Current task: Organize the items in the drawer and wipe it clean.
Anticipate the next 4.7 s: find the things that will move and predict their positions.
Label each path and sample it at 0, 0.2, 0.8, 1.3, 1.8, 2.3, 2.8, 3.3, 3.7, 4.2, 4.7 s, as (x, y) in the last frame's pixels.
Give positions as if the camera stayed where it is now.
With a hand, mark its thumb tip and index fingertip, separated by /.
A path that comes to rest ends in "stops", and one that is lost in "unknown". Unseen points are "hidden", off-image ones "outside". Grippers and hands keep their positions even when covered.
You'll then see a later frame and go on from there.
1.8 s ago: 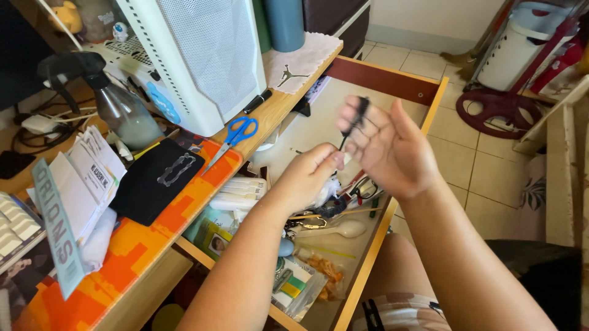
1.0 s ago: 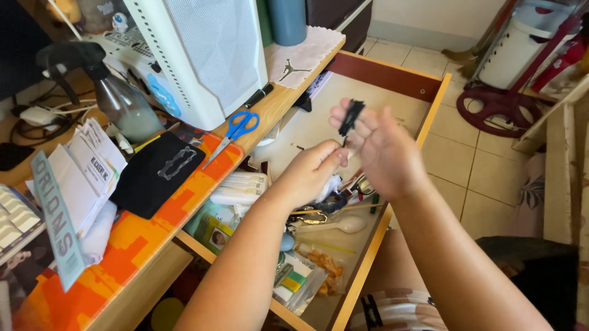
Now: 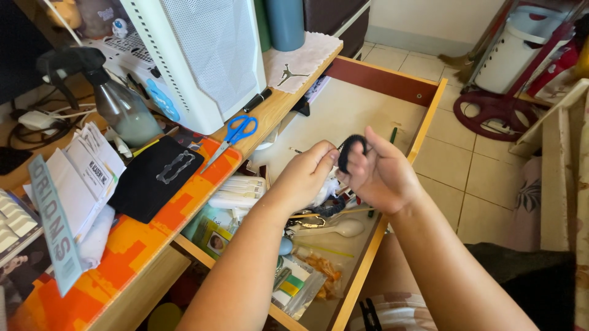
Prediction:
black cord: (351, 151) (349, 143) (358, 147) (354, 162) (350, 162) (305, 142) hidden hidden hidden hidden hidden
left hand: (335, 155)/(335, 159) (331, 156)/(333, 154) (328, 149)/(345, 150) (348, 170)/(341, 167) (345, 163)/(341, 158) (305, 142)/(301, 138) (303, 172)/(297, 164) (306, 174)/(298, 161) (306, 174)/(298, 165) (293, 161)/(288, 150) (282, 135)/(271, 131)
right hand: (371, 129)/(362, 151) (365, 135)/(344, 128) (373, 140)/(351, 138) (366, 149)/(363, 165) (357, 141)/(346, 149) (299, 137)/(294, 130) (268, 102)/(268, 96) (258, 110)/(254, 106) (259, 133)/(259, 121) (274, 135)/(264, 128) (298, 139)/(290, 135)

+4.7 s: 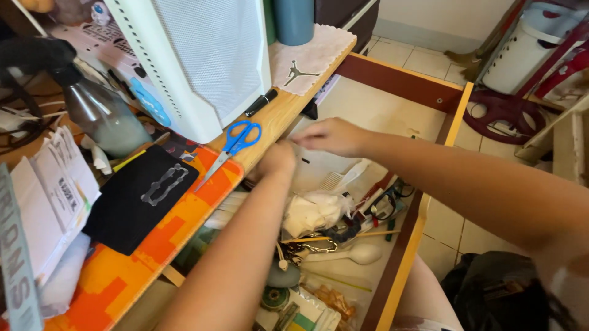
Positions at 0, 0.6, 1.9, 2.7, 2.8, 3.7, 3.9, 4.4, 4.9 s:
white and red combs: (357, 177) (370, 179) (405, 137) (372, 121) (318, 141) (232, 170) (226, 154) (121, 226) outside
white face mask in plastic wrap: (315, 211) (315, 211) (335, 230) (329, 225) stops
left hand: (286, 141)/(274, 135) (298, 168)/(275, 151) (341, 222)/(345, 213) (330, 152)/(337, 139) (314, 148)/(321, 136) (258, 186)/(266, 177) (242, 176)/(253, 175) (143, 236)/(165, 234) outside
right hand: (305, 147)/(295, 142) (375, 179)/(366, 172) (420, 135)/(405, 125) (360, 146)/(345, 134) (321, 164)/(310, 144) (259, 227)/(254, 175) (258, 233)/(246, 182) (161, 259)/(160, 249) outside

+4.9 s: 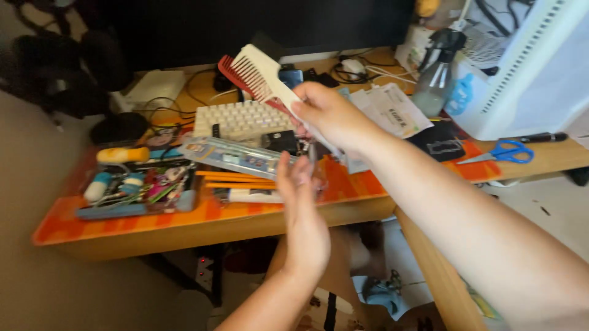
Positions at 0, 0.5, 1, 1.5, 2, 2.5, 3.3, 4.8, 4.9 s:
white and red combs: (271, 87) (249, 145) (249, 145) hidden hidden hidden hidden hidden hidden
white face mask in plastic wrap: (542, 256) (542, 256) (542, 256) (547, 258) (574, 231) (582, 217) hidden hidden hidden
small clear bag with gold jewelry: hidden hidden hidden hidden (523, 240) (523, 240) (523, 240) outside outside
left hand: (301, 175)/(285, 153) (180, 171)/(200, 139) (398, 124)/(446, 116) (517, 253)/(542, 247) (551, 204)/(547, 208) (498, 212)/(498, 200) (519, 244)/(498, 200) (575, 243)/(571, 232) (578, 248)/(572, 242)
right hand: (292, 106)/(289, 111) (273, 112)/(266, 111) outside/(547, 133) outside outside outside (489, 169)/(488, 158) outside outside

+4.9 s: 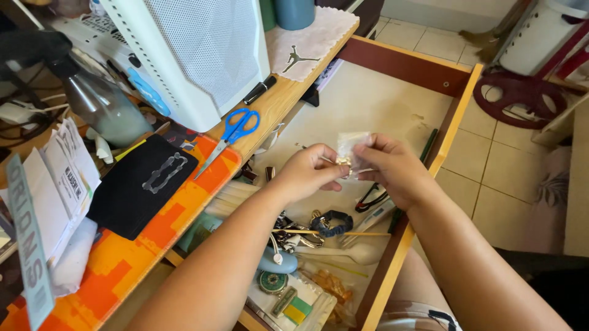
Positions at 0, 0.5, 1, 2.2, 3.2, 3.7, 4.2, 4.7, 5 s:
small clear bag with gold jewelry: (350, 154) (367, 150) (366, 152) (363, 131) (377, 142) (385, 149) (355, 159) hidden hidden
beige drawstring pouch: hidden hidden hidden (333, 117) (340, 131) (329, 127) (321, 130) (343, 154) (341, 166)
left hand: (343, 169)/(340, 163) (299, 167)/(277, 145) (292, 164)/(271, 124) (293, 156)/(284, 142) (331, 147)/(326, 139) (315, 139)/(316, 131) (306, 140)/(304, 127) (327, 156)/(328, 146) (330, 176)/(326, 167)
right hand: (359, 148)/(353, 147) (372, 140)/(360, 140) (370, 143)/(361, 144) (338, 122)/(344, 122) (348, 150)/(345, 142) (398, 123)/(377, 125) (356, 149)/(354, 137) (355, 145)/(356, 109) (351, 154)/(347, 120)

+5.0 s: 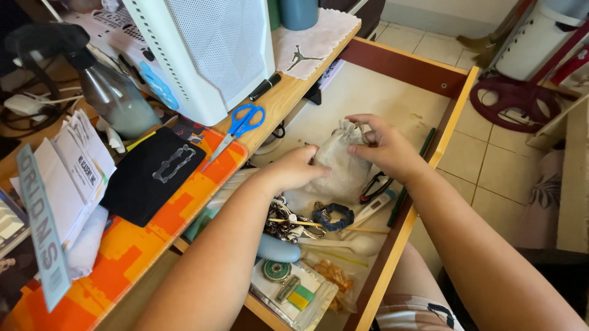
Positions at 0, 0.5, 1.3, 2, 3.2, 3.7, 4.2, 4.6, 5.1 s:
beige drawstring pouch: (341, 163) (341, 152) (339, 158) (345, 140) (346, 156) (347, 156) (347, 98) (301, 122) hidden
left hand: (330, 172)/(326, 163) (327, 160)/(323, 154) (338, 161)/(339, 149) (332, 131)/(326, 125) (275, 93)/(269, 94) (334, 155)/(333, 155) (309, 139)/(306, 145) (314, 185)/(295, 160) (298, 151)/(276, 120)
right hand: (351, 151)/(347, 118) (354, 150)/(350, 114) (354, 156)/(341, 145) (376, 145)/(360, 137) (400, 116)/(408, 90) (377, 122)/(377, 104) (365, 90)/(361, 89) (309, 110)/(303, 108) (301, 109)/(294, 105)

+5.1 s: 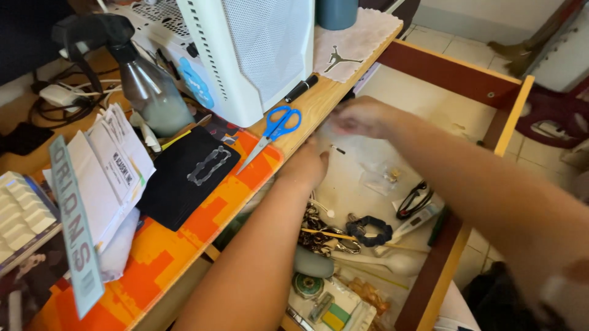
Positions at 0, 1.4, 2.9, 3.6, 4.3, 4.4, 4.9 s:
shiny rose-gold tubes: (317, 174) (317, 174) (281, 171) (314, 181) (326, 182) (329, 179) (219, 130)
left hand: (329, 154)/(308, 120) (334, 192)/(317, 170) (293, 232)/(282, 198) (301, 205)/(269, 186) (305, 215)/(291, 188) (295, 208)/(293, 186) (212, 205)/(214, 166)
right hand: (334, 109)/(326, 104) (311, 155)/(285, 144) (271, 164)/(272, 146) (319, 196)/(316, 170) (341, 201)/(330, 172) (344, 197)/(332, 168) (232, 158)/(237, 113)

